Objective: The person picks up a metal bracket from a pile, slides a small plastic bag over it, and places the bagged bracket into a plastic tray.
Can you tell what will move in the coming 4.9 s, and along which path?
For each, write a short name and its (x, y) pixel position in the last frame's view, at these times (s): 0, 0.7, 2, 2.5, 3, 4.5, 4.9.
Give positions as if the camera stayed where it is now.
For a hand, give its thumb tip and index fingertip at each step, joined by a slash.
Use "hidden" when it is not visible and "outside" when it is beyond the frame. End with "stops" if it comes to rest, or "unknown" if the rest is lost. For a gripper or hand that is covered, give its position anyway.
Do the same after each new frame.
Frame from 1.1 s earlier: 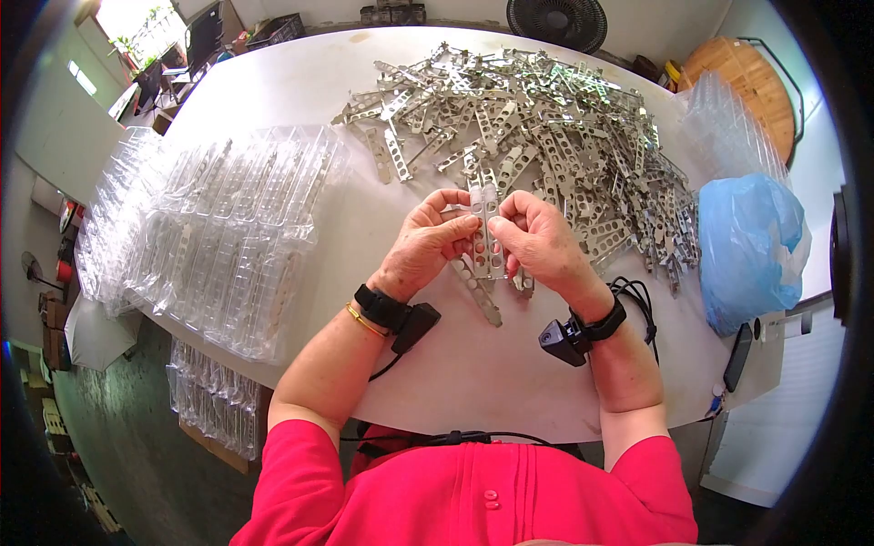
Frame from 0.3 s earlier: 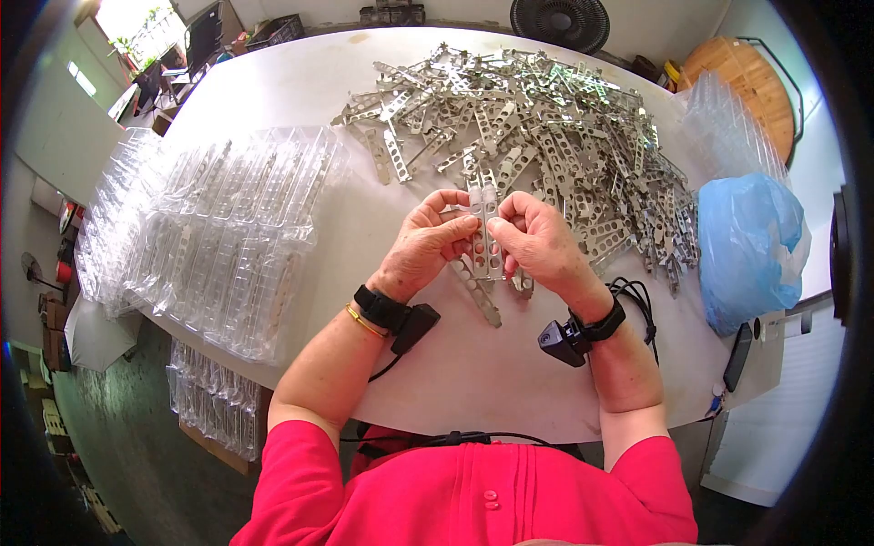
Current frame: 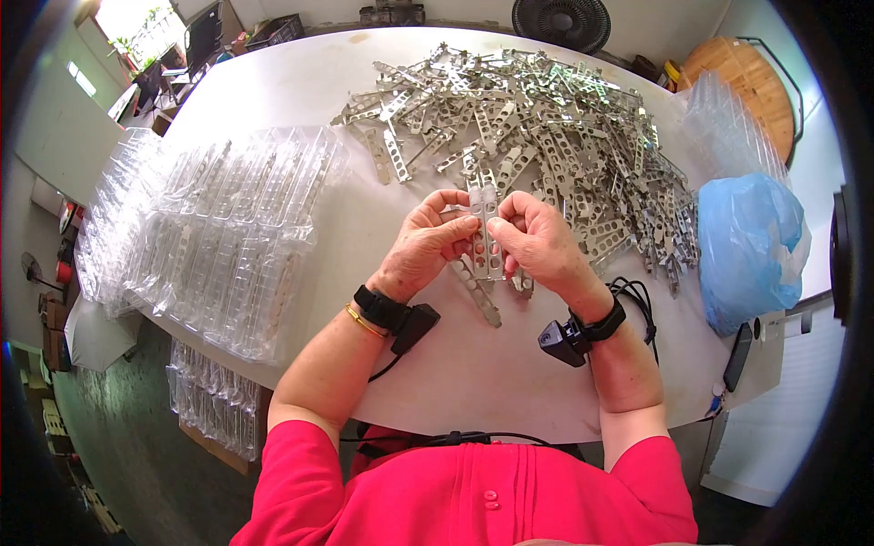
perforated metal brackets: (486, 232) (486, 233) (484, 242) (479, 238) (476, 240) (492, 223) (523, 217)
left hand: (470, 217)/(471, 199) (469, 218)/(469, 200) (465, 213)/(463, 215) (468, 216)/(462, 210) (466, 215)/(461, 205) (473, 225)/(482, 211) (491, 256)/(503, 208)

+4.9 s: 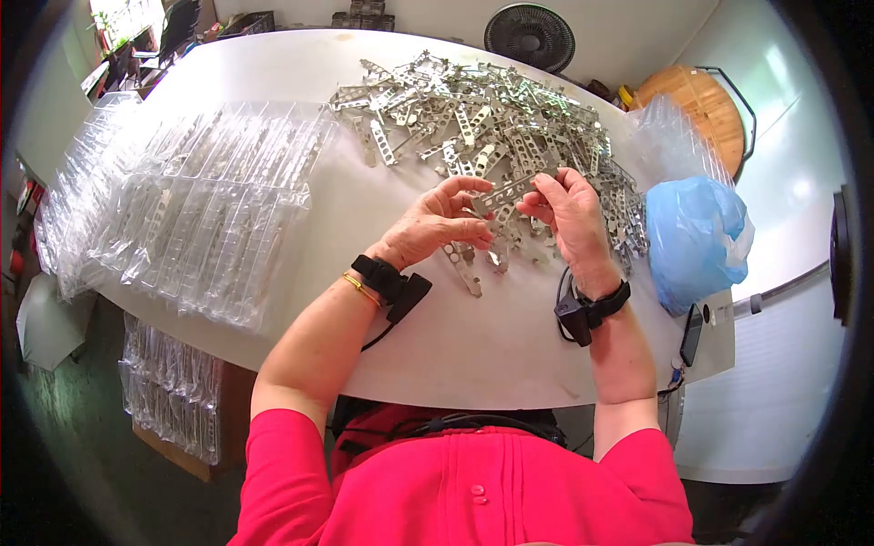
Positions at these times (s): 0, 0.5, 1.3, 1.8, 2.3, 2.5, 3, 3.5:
perforated metal brackets: (509, 192) (511, 193) (508, 200) (502, 213) (504, 211) (501, 211) (500, 203) (502, 200)
left hand: (484, 223)/(491, 185) (477, 213)/(483, 190) (474, 202)/(480, 203) (479, 213)/(484, 212) (486, 216)/(494, 218) (485, 216)/(494, 218) (482, 212)/(489, 220) (486, 211)/(486, 226)
right hand: (543, 175)/(541, 179) (542, 183)/(542, 184) (529, 201)/(530, 197) (523, 206)/(522, 207) (517, 206)/(517, 200) (518, 204)/(517, 198) (525, 195)/(515, 196) (535, 193)/(525, 205)

